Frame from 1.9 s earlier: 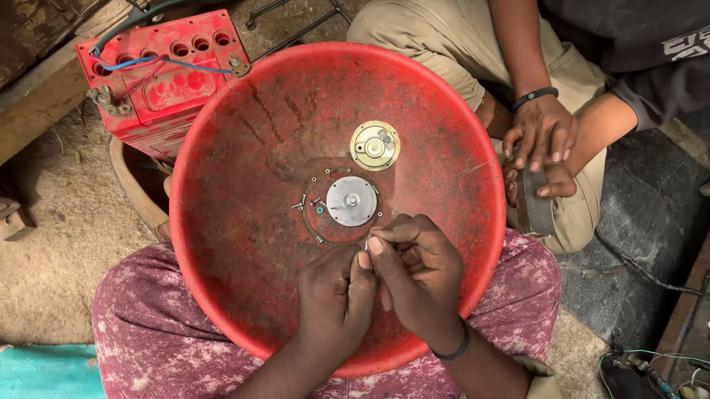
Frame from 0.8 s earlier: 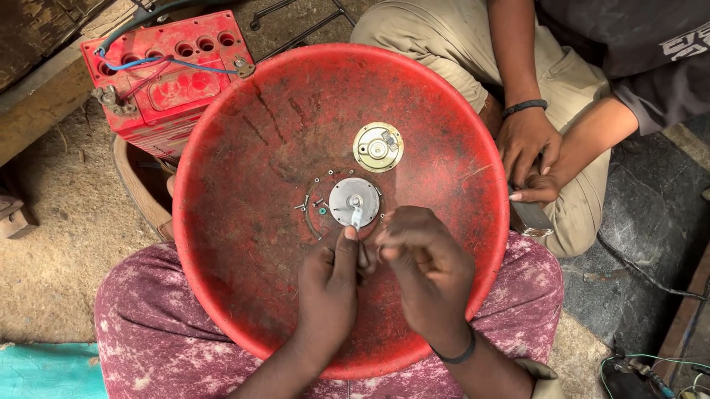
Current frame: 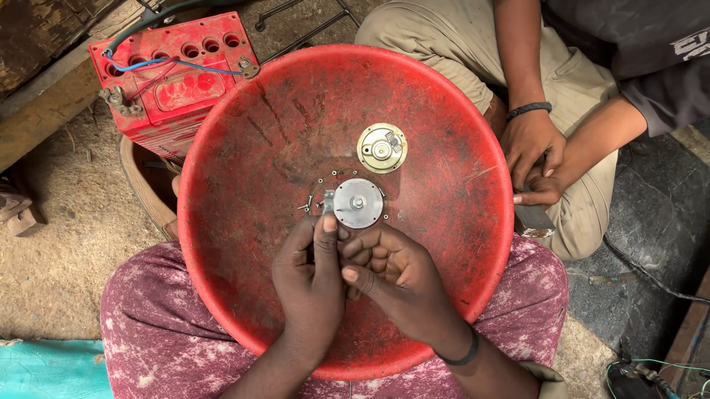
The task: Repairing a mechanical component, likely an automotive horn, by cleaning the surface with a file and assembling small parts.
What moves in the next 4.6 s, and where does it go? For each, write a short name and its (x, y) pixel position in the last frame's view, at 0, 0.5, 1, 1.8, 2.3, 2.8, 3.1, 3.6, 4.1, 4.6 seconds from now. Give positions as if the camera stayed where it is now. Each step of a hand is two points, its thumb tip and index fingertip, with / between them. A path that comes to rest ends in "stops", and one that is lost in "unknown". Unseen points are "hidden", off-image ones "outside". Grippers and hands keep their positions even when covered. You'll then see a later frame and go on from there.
small silver metal contact strip: (330, 204) (318, 211) (339, 233) (354, 235) (362, 239) (367, 246) (365, 250) (367, 252) (364, 247) (366, 256)
folded reddish-brown sandpaper: (351, 284) (361, 251) (379, 261) (376, 259) (377, 270) (383, 295) (376, 278) (383, 276) hidden hidden
left hand: (328, 223)/(340, 242) (321, 230)/(341, 250) (337, 248)/(329, 279) (352, 250)/(354, 268) (357, 256)/(352, 276) (365, 268)/(349, 288) (362, 267)/(347, 291) (368, 274)/(351, 293) stops
right hand: (348, 270)/(345, 254) (374, 256)/(375, 253) (382, 249)/(370, 215) (380, 250)/(374, 234) (382, 252)/(378, 245) (380, 252)/(380, 249) (377, 251)/(377, 245) (385, 249)/(390, 243) (381, 257)/(384, 254) (381, 250)/(386, 247)

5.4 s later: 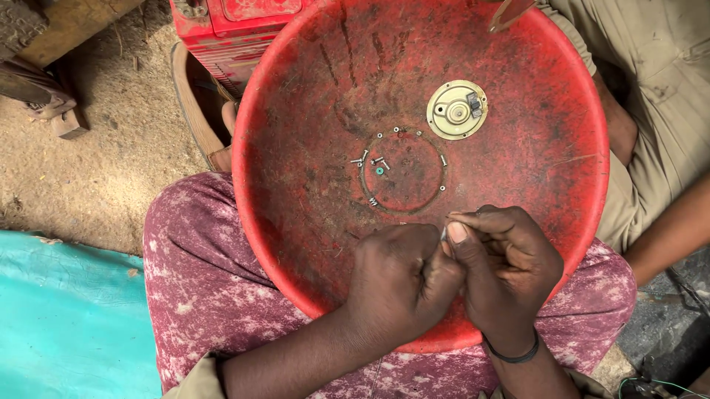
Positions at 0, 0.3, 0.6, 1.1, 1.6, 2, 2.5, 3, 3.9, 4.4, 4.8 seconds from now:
small silver metal contact strip: (444, 233) (439, 228) (442, 224) (438, 216) (441, 227) (442, 227) (441, 218) (441, 222) (456, 237) (451, 238) (448, 237)
left hand: (448, 254)/(424, 267) (445, 244)/(422, 266) (442, 244)/(421, 265) (442, 235)/(424, 260) (443, 240)/(420, 262) (445, 239)/(426, 265) (442, 238)/(424, 267) (443, 238)/(428, 268) (453, 255)/(435, 280) (446, 253)/(428, 274) (447, 255)/(428, 272)
right hand: (458, 228)/(463, 222) (455, 228)/(458, 221) (455, 232)/(458, 226) (452, 235)/(453, 227) (455, 228)/(459, 222) (456, 229)/(460, 220) (452, 242)/(452, 233) (449, 235)/(454, 227) (479, 235)/(481, 227) (470, 232)/(475, 226) (461, 233)/(469, 225)

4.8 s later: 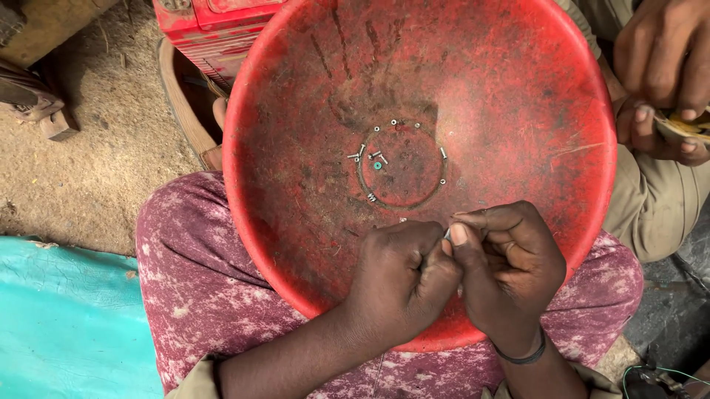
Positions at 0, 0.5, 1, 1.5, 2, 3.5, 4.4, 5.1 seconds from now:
small silver metal contact strip: (447, 233) (444, 234) (445, 229) (442, 234) (442, 234) (454, 253) (456, 262) (461, 266)
folded reddish-brown sandpaper: (459, 284) (460, 288) (461, 288) (462, 292) (459, 289) (469, 309) (477, 320) (471, 316)
left hand: (447, 252)/(428, 269) (446, 251)/(432, 270) (447, 239)/(425, 262) (444, 240)/(429, 266) (438, 241)/(430, 264) (451, 265)/(442, 281) (457, 275)/(444, 288) (457, 283)/(441, 295)
right hand: (461, 228)/(469, 219) (457, 232)/(463, 227) (457, 233)/(463, 229) (455, 233)/(459, 235) (452, 231)/(458, 226) (469, 252)/(477, 244) (471, 263)/(485, 256) (469, 273)/(488, 266)

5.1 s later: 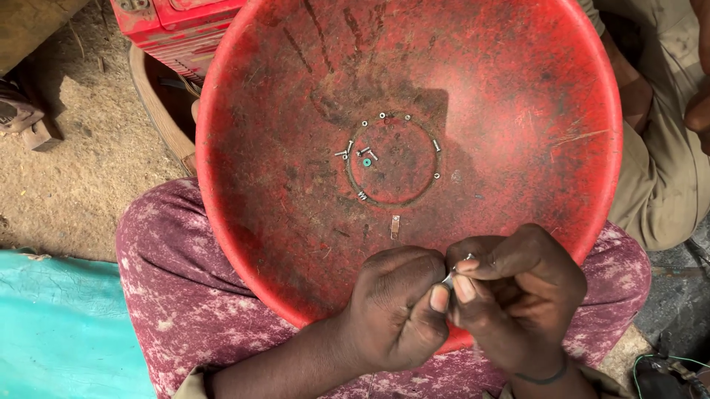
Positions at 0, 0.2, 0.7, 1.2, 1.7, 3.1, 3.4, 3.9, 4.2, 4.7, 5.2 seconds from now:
small silver metal contact strip: (453, 273) (451, 274) (458, 266) (456, 256) (449, 235) (434, 240) (439, 241) (457, 247) stops
folded reddish-brown sandpaper: (464, 327) (472, 337) (480, 330) (481, 326) (470, 306) (463, 299) (466, 297) (460, 300) (459, 296) (459, 302) (461, 304)
left hand: (447, 294)/(432, 304) (454, 295)/(440, 306) (456, 290)/(440, 299) (452, 277)/(437, 291) (439, 254)/(440, 281) (423, 244)/(433, 272) (428, 245)/(436, 278) (444, 265)/(430, 281) (436, 256)/(428, 275) (449, 270)/(433, 273) (449, 273)/(434, 275)
right hand: (461, 280)/(482, 272) (461, 276)/(486, 266) (466, 276)/(484, 272) (464, 266)/(479, 265) (451, 239)/(473, 242) (448, 237)/(462, 235) (453, 240)/(471, 238) (471, 250)/(493, 246) (468, 248)/(483, 249) (458, 240)/(475, 244) (458, 248)/(478, 246)

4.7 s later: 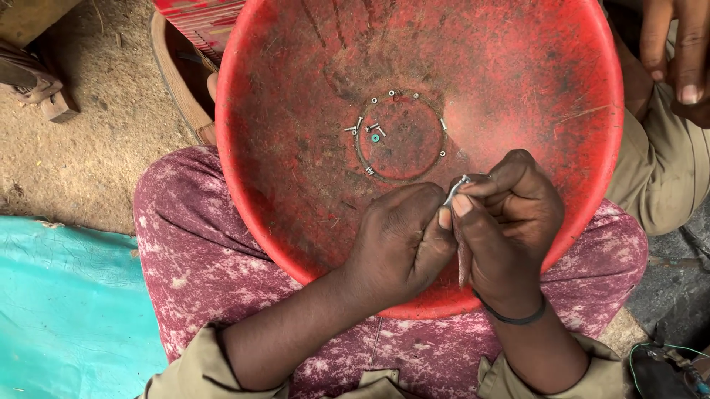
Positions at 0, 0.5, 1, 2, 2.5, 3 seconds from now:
small silver metal contact strip: (455, 190) (457, 192) (451, 188) (448, 196) (400, 142) (404, 143)
folded reddish-brown sandpaper: (461, 250) (464, 251) (465, 228) (472, 253) (412, 196) (412, 196)
left hand: (453, 215)/(438, 222) (453, 215)/(439, 223) (427, 204)/(416, 222) (429, 205)/(404, 237) (382, 154)/(392, 198) (386, 156)/(398, 197)
right hand: (461, 192)/(478, 194) (461, 197)/(480, 196) (479, 178)/(492, 186) (464, 207)/(462, 185) (495, 316)/(494, 286) (554, 138)/(554, 125)

